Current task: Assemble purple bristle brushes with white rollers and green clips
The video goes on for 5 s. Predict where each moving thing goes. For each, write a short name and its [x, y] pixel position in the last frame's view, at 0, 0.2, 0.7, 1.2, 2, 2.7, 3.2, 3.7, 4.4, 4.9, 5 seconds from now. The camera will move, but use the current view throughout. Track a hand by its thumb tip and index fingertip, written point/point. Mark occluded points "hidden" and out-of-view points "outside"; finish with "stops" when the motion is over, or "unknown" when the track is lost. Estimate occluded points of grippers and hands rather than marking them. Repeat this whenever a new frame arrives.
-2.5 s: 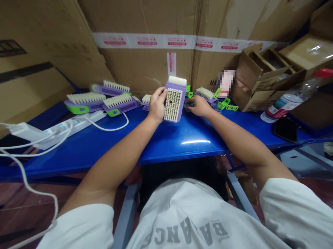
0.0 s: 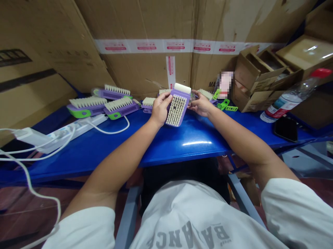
clear plastic roller cover: [193, 98] [193, 96] [193, 92] [193, 90] [192, 89] [193, 89] [191, 90] [189, 91] [189, 94] stops
left hand: [173, 94]/[174, 95] [174, 95]/[175, 95] [173, 95]/[174, 96] [173, 96]/[173, 97] [173, 96]/[174, 98] [174, 97]/[174, 99] [174, 98]/[173, 100] [174, 98]/[174, 101] [178, 100]/[176, 103] stops
right hand: [191, 107]/[190, 91] [190, 105]/[190, 90] [185, 104]/[189, 85] [184, 101]/[191, 81] [180, 103]/[188, 76] [179, 102]/[189, 75] [182, 103]/[189, 75] [182, 104]/[187, 76] [182, 106]/[184, 81] [184, 108]/[183, 85] [183, 108]/[183, 85]

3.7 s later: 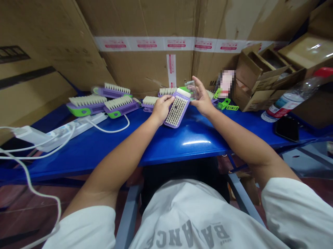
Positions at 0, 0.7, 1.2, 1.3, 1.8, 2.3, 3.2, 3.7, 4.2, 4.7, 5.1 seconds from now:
clear plastic roller cover: [190, 89] [190, 92] [189, 95] [189, 95] [189, 95] [190, 96] [190, 97] [189, 98] [190, 100] stops
left hand: [175, 97]/[175, 100] [179, 99]/[177, 102] [179, 99]/[178, 101] [179, 99]/[178, 101] [179, 100]/[179, 101] [179, 100]/[179, 102] [178, 102]/[180, 104] [178, 103]/[180, 104] [179, 104]/[181, 106] stops
right hand: [183, 102]/[188, 74] [183, 105]/[185, 80] [184, 106]/[184, 83] [184, 107]/[184, 84] [186, 108]/[184, 85] [189, 110]/[184, 87] [190, 112]/[184, 90] [192, 113]/[184, 91] [193, 112]/[187, 94] [193, 114]/[182, 94] [193, 114]/[182, 95]

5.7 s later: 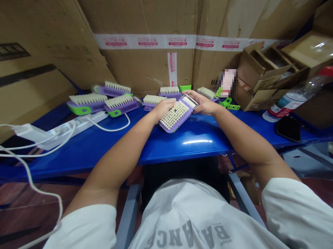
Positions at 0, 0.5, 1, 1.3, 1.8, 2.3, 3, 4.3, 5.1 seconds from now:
purple bristle brush with white roller: [177, 114] [177, 114] [179, 112] [181, 110] [183, 107] [181, 110] [179, 112] [176, 112] [176, 111]
clear plastic roller cover: [190, 101] [189, 102] [191, 101] [194, 98] [195, 97] [195, 101] [194, 106] [192, 106] [192, 106]
left hand: [179, 105]/[181, 107] [179, 105]/[181, 105] [177, 97]/[181, 105] [178, 98]/[183, 106] [174, 104]/[177, 108] [174, 126]/[173, 105] [173, 120]/[172, 108] [171, 120]/[167, 110] [171, 119]/[167, 110]
right hand: [193, 114]/[182, 95] [189, 119]/[180, 93] [189, 114]/[185, 94] [192, 113]/[189, 91] [192, 112]/[192, 91] [189, 113]/[194, 96] [190, 118]/[187, 101] [185, 110]/[185, 108] [184, 109]/[185, 108]

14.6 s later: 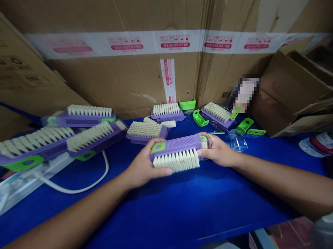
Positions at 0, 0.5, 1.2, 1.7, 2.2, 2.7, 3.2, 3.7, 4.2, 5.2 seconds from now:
purple bristle brush with white roller: [178, 154] [178, 153] [178, 153] [178, 154] [178, 153] [180, 153] [179, 155] [174, 157] [144, 128] [76, 120]
clear plastic roller cover: [205, 144] [206, 143] [205, 144] [206, 144] [206, 144] [207, 143] [205, 148] [203, 159] [175, 121] [105, 112]
left hand: [173, 174]/[164, 144] [174, 173]/[164, 144] [174, 174]/[164, 144] [173, 174]/[164, 144] [175, 174]/[165, 144] [176, 182]/[167, 142] [171, 166]/[167, 148] [162, 160]/[171, 146] [142, 140]/[132, 118] [86, 129]/[60, 112]
right hand: [193, 157]/[191, 141] [194, 156]/[191, 142] [194, 157]/[191, 142] [194, 156]/[191, 142] [194, 157]/[191, 142] [196, 151]/[191, 140] [198, 148]/[187, 139] [206, 175]/[186, 149] [201, 164]/[184, 150] [200, 165]/[185, 154]

